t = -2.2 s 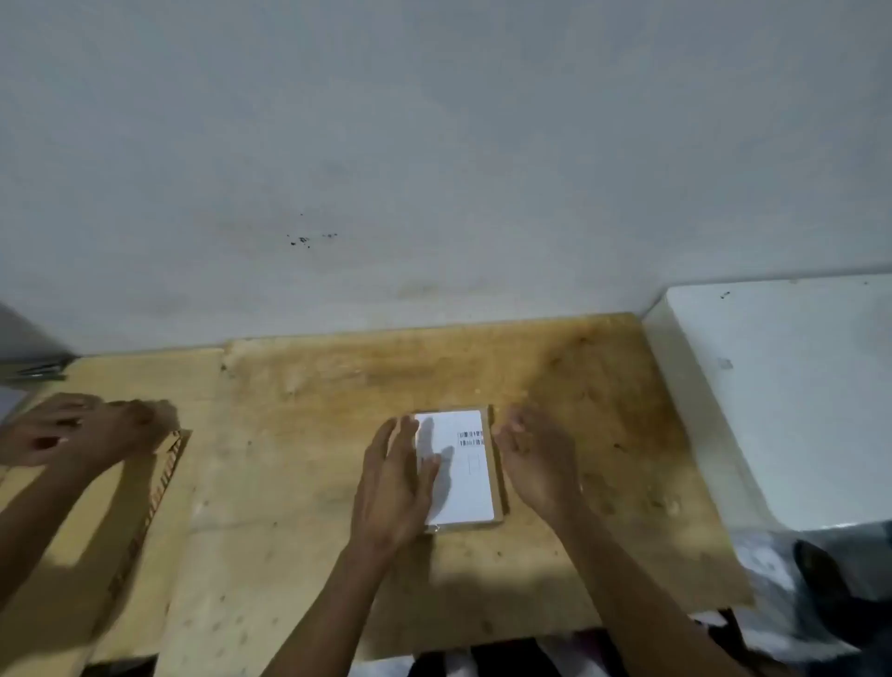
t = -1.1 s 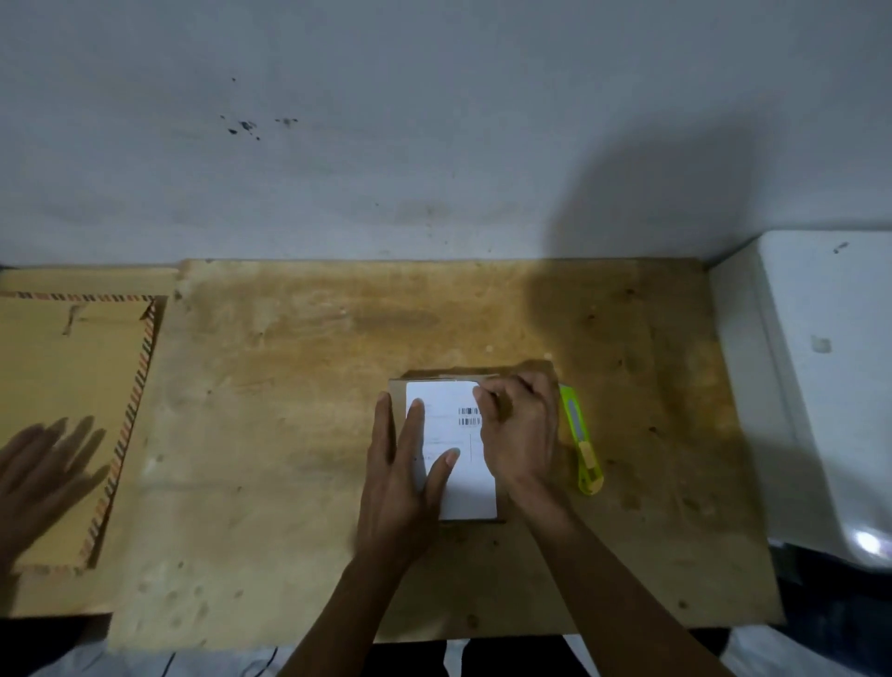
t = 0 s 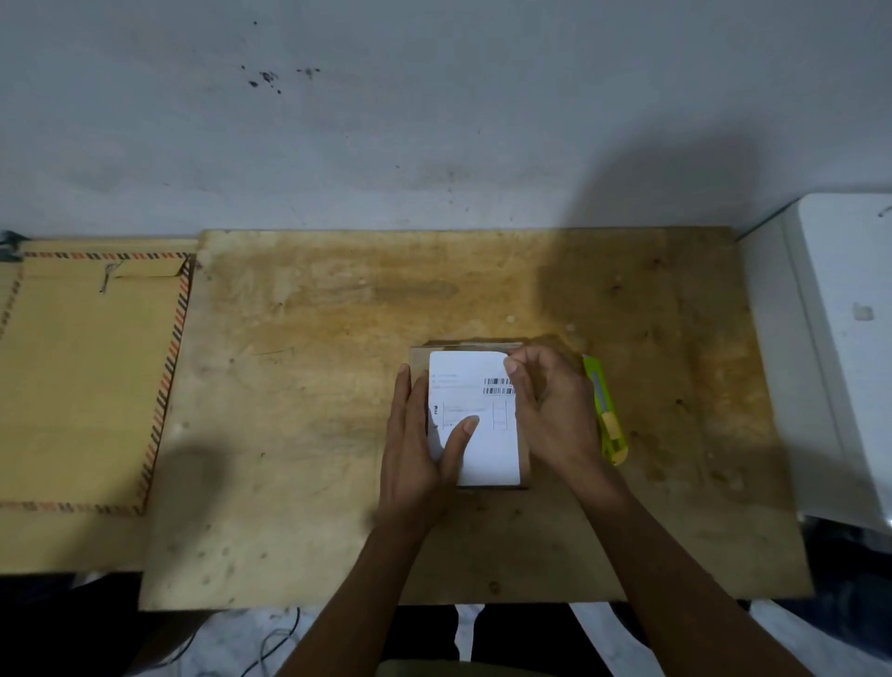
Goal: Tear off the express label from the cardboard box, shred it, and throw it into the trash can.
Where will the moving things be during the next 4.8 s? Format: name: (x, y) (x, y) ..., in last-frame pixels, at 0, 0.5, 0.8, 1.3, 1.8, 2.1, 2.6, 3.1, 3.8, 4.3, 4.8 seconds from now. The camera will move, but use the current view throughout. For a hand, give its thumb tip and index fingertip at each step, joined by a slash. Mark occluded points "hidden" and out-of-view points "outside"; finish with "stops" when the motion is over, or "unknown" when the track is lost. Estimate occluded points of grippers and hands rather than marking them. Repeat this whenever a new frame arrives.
white shipping label: (474, 417) (476, 416) (478, 421) (487, 428) (534, 386) (536, 391) (559, 411) (696, 481) (836, 587) (855, 619) (786, 562)
left hand: (468, 421)/(424, 370) (446, 438)/(417, 385) (445, 441)/(416, 385) (424, 437)/(419, 390) (427, 438)/(418, 390) (429, 433)/(421, 387) (495, 425)/(458, 357) (644, 467)/(609, 388) (787, 583)/(784, 527) (810, 584)/(819, 588) (798, 499)/(787, 471)
right hand: (516, 361)/(512, 365) (518, 361)/(517, 366) (524, 365)/(523, 370) (541, 381)/(538, 390) (606, 357)/(605, 366) (608, 364)/(608, 374) (628, 381)/(629, 397) (814, 427)/(830, 432) outside outside (875, 518)/(841, 463)

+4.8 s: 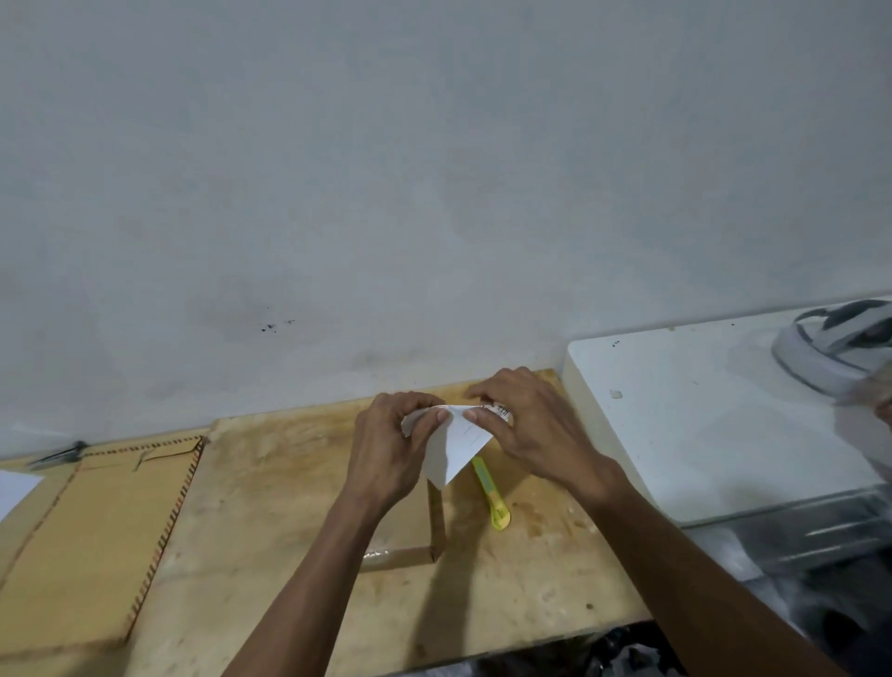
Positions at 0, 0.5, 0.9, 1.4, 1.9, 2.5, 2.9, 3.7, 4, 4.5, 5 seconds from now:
white shipping label: (452, 437) (446, 425) (467, 426) (491, 453) (508, 435) (585, 527) (776, 675) outside outside outside hidden
left hand: (438, 405)/(442, 402) (415, 398)/(418, 408) (430, 403)/(437, 406) (493, 414)/(480, 412) (465, 403)/(465, 415) (520, 463)/(509, 478) (686, 587)/(684, 595) outside outside outside/(722, 672) outside
right hand: (468, 409)/(467, 401) (486, 394)/(484, 399) (500, 392)/(502, 394) (500, 411)/(505, 415) (542, 410)/(533, 422) (695, 550)/(688, 554) outside outside outside outside outside

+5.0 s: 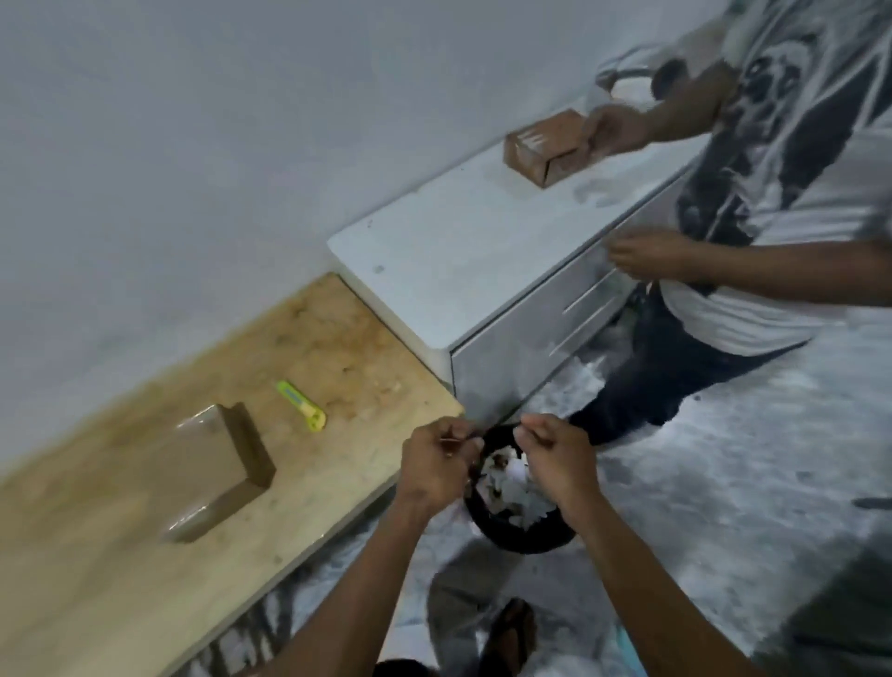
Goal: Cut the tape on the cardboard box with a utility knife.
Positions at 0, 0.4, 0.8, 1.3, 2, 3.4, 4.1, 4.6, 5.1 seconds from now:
yellow-green utility knife: (301, 405) (301, 405) (301, 405) (301, 405) (296, 399) (171, 410) (166, 415) (167, 417) (187, 403)
left hand: (474, 442)/(469, 447) (279, 532)/(275, 525) (155, 573)/(153, 566) (162, 461)/(135, 466) (183, 457)/(153, 464) (198, 456)/(161, 464) stops
right hand: (520, 430)/(520, 420) (341, 501)/(340, 494) (231, 515)/(225, 509) (255, 405)/(252, 397) (289, 405)/(290, 393) (162, 411)/(156, 405) (152, 412)/(142, 412) (154, 416)/(143, 414) (171, 401)/(169, 405)

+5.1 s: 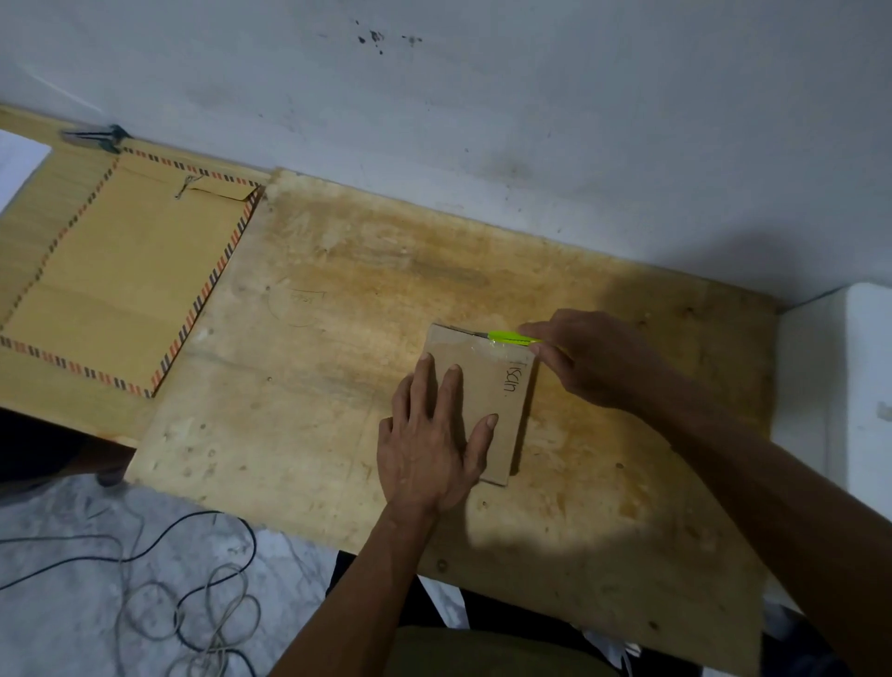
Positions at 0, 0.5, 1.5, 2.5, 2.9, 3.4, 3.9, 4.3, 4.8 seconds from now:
small brown cardboard box: (471, 403) (471, 403) (471, 403) (443, 410) (472, 405) (480, 405) (481, 399) stops
yellow-green utility knife: (531, 342) (572, 356) (587, 382) (512, 411) (533, 356) (554, 363) (582, 427) (571, 421) (568, 425)
left hand: (490, 416)/(450, 368) (490, 417)/(451, 367) (489, 416)/(456, 368) (437, 405)/(424, 341) (461, 427)/(427, 366) (494, 411)/(470, 343) (502, 419)/(476, 350) stops
right hand: (532, 340)/(518, 327) (574, 349)/(553, 328) (582, 390)/(573, 388) (497, 412)/(519, 390) (518, 362)/(525, 350) (544, 370)/(556, 353) (575, 440)/(600, 400) (567, 428)/(586, 391) (565, 430)/(586, 393)

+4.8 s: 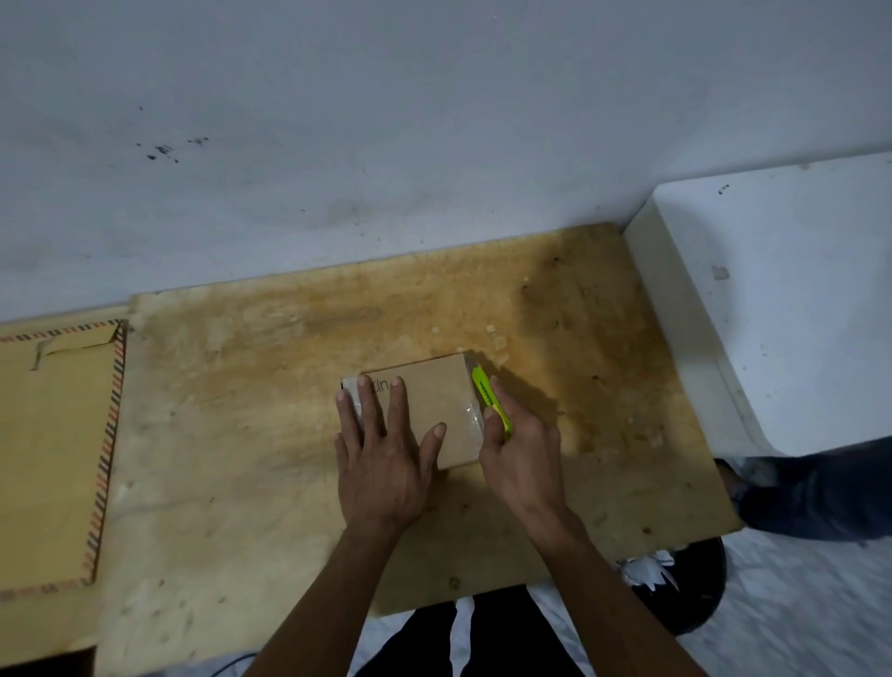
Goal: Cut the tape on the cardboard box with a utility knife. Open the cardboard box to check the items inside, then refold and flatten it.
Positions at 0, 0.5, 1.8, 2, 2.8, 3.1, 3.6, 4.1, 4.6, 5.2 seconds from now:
small brown cardboard box: (413, 416) (413, 416) (413, 416) (413, 416) (413, 416) (416, 421) (416, 443) (418, 452) (413, 439) (411, 397)
yellow-green utility knife: (493, 402) (494, 428) (569, 385) (566, 373) (559, 379) stops
left hand: (437, 429)/(392, 380) (437, 427)/(391, 379) (438, 430)/(392, 378) (440, 431)/(390, 378) (444, 428)/(391, 375) (430, 418)/(361, 378) (364, 443)/(320, 407) (353, 455)/(338, 418) (304, 406)/(321, 381) (380, 362)/(331, 325)
right hand: (491, 408)/(495, 369) (496, 435)/(493, 392) (576, 392)/(561, 378) (572, 389)/(571, 362) (533, 388)/(537, 368) (466, 411)/(473, 368) (483, 431)/(498, 397) (488, 444)/(488, 409) (496, 395)/(466, 373) (443, 344)/(465, 299)

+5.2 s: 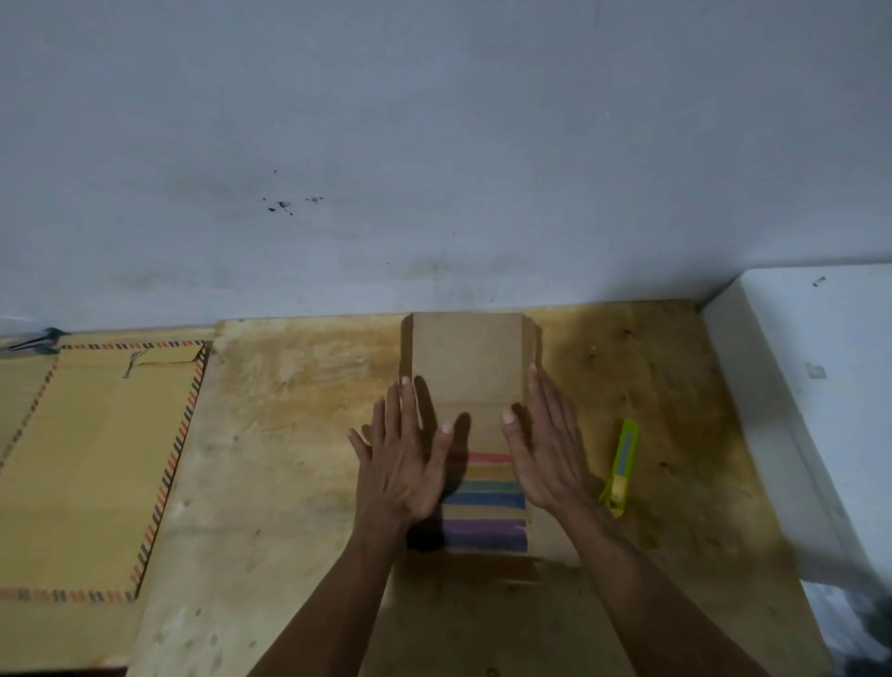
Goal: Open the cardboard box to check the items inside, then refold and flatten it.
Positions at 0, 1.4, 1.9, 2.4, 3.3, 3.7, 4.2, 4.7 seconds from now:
small brown cardboard box: (470, 461) (469, 513) (468, 500) (471, 491) (472, 558) (469, 564) (472, 571) (463, 548)
left hand: (446, 422)/(400, 377) (459, 566)/(422, 502) (432, 465)/(400, 430) (425, 373)/(393, 355) (386, 457)/(415, 483) (429, 554)/(429, 500) (456, 557)/(440, 496) (445, 530)/(427, 479)
right hand: (511, 412)/(536, 367) (493, 564)/(523, 505) (512, 447)/(530, 409) (527, 361)/(554, 341) (570, 460)/(531, 440) (516, 537)/(518, 480) (512, 549)/(519, 496) (495, 524)/(510, 474)

